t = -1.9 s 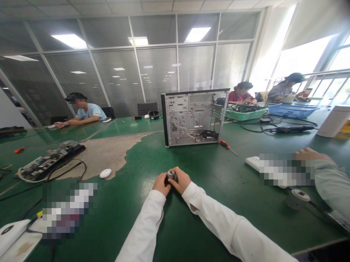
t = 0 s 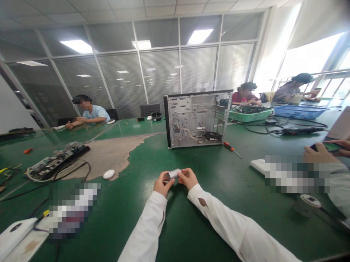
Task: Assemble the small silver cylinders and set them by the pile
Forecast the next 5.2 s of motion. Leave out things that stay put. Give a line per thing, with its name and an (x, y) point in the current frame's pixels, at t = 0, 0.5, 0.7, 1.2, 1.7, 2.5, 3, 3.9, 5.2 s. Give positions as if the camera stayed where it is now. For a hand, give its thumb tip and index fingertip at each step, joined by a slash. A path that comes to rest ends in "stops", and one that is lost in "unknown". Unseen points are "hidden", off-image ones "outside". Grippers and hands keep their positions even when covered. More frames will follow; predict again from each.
small silver cylinder: (173, 175) (172, 177) (173, 176) (177, 178) (180, 181) (174, 180) (175, 181) (176, 179) (175, 176)
left hand: (174, 180)/(170, 173) (176, 180)/(172, 174) (177, 180)/(173, 174) (180, 182)/(177, 174) (182, 185)/(179, 175) (178, 181)/(175, 178) (173, 176)/(175, 178) (178, 184)/(176, 175) (176, 185)/(174, 176)
right hand: (179, 173)/(182, 173) (178, 172)/(180, 176) (178, 173)/(177, 178) (179, 173)/(175, 178) unknown

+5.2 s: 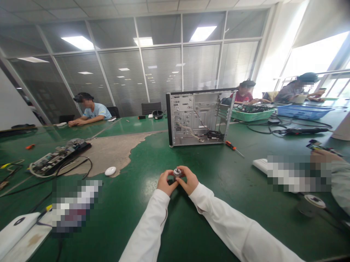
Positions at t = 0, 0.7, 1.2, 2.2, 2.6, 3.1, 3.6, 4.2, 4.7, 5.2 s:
small silver cylinder: (177, 174) (176, 176) (176, 178) (176, 176) (176, 177) (176, 176) (176, 177) (176, 176) (181, 180) (281, 225)
left hand: (177, 182)/(175, 174) (178, 183)/(175, 175) (178, 182)/(174, 175) (178, 181)/(175, 174) (178, 181)/(175, 174) (177, 182)/(174, 175) (177, 183)/(175, 175) (177, 182)/(175, 175) (171, 186)/(178, 182) (172, 184)/(178, 179)
right hand: (178, 181)/(177, 169) (184, 181)/(179, 173) (183, 181)/(177, 171) (189, 171)/(188, 171) (187, 177)/(185, 175) (198, 163)/(198, 161) (201, 162)/(202, 161) (198, 165)/(197, 162) (181, 187)/(176, 176) (270, 223)/(269, 206)

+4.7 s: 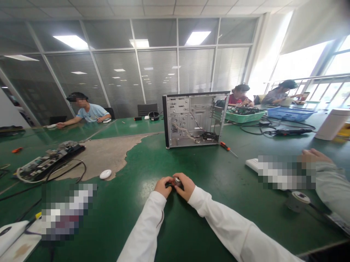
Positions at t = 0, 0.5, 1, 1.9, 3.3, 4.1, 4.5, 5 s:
small silver cylinder: (178, 182) (273, 221) (308, 212) hidden (292, 201) stops
right hand: (178, 188)/(173, 177) (263, 220)/(262, 204) (292, 206)/(303, 196) unknown

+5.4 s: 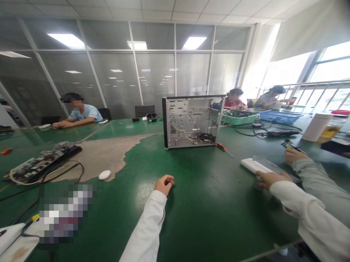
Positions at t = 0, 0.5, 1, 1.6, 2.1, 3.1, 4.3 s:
small silver cylinder: (234, 182) (204, 180) (176, 178) (177, 180) (177, 180) (175, 179) (174, 178)

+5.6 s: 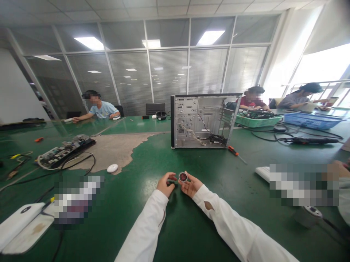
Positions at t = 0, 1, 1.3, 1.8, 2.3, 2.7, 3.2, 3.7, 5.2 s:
small silver cylinder: (183, 178) (180, 178) (178, 176) (174, 175) (172, 176) (175, 179) (177, 179) stops
left hand: (172, 186)/(176, 175) (182, 183)/(180, 174) (179, 181)/(178, 172) (176, 180)/(172, 169) (175, 179)/(171, 175) (179, 183)/(174, 178) (180, 184)/(178, 178) (179, 185)/(179, 178) (181, 188)/(179, 179)
right hand: (185, 172)/(182, 177) (183, 176)/(181, 184) (182, 176)/(180, 184) (182, 181)/(180, 181) (182, 181)/(182, 174) (181, 182)/(180, 174) (181, 184)/(178, 176) (181, 184)/(180, 171) (183, 174)/(181, 174)

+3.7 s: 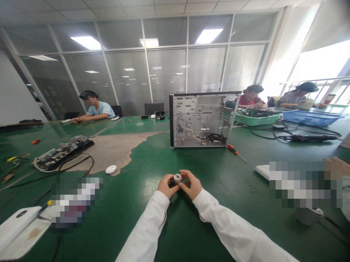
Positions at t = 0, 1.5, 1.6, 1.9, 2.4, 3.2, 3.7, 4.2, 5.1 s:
small silver cylinder: (177, 180) (178, 181) (179, 181) (177, 179) (177, 180) (177, 182) (177, 182) (177, 180) (287, 225)
tiny dark metal insert: hidden (180, 175) (184, 170) (183, 178) (185, 183) stops
left hand: (179, 186)/(179, 179) (181, 189)/(179, 179) (181, 189)/(179, 179) (179, 186)/(177, 177) (178, 187)/(177, 176) (156, 183)/(156, 180) (156, 182)/(157, 181) (157, 182)/(159, 180) (159, 182)/(160, 180)
right hand: (181, 185)/(180, 172) (183, 174)/(181, 175) (186, 172)/(184, 172) (185, 179)/(184, 179) (194, 168)/(194, 168) (200, 167)/(200, 167) (194, 171)/(195, 169) (181, 189)/(179, 172) (277, 230)/(283, 214)

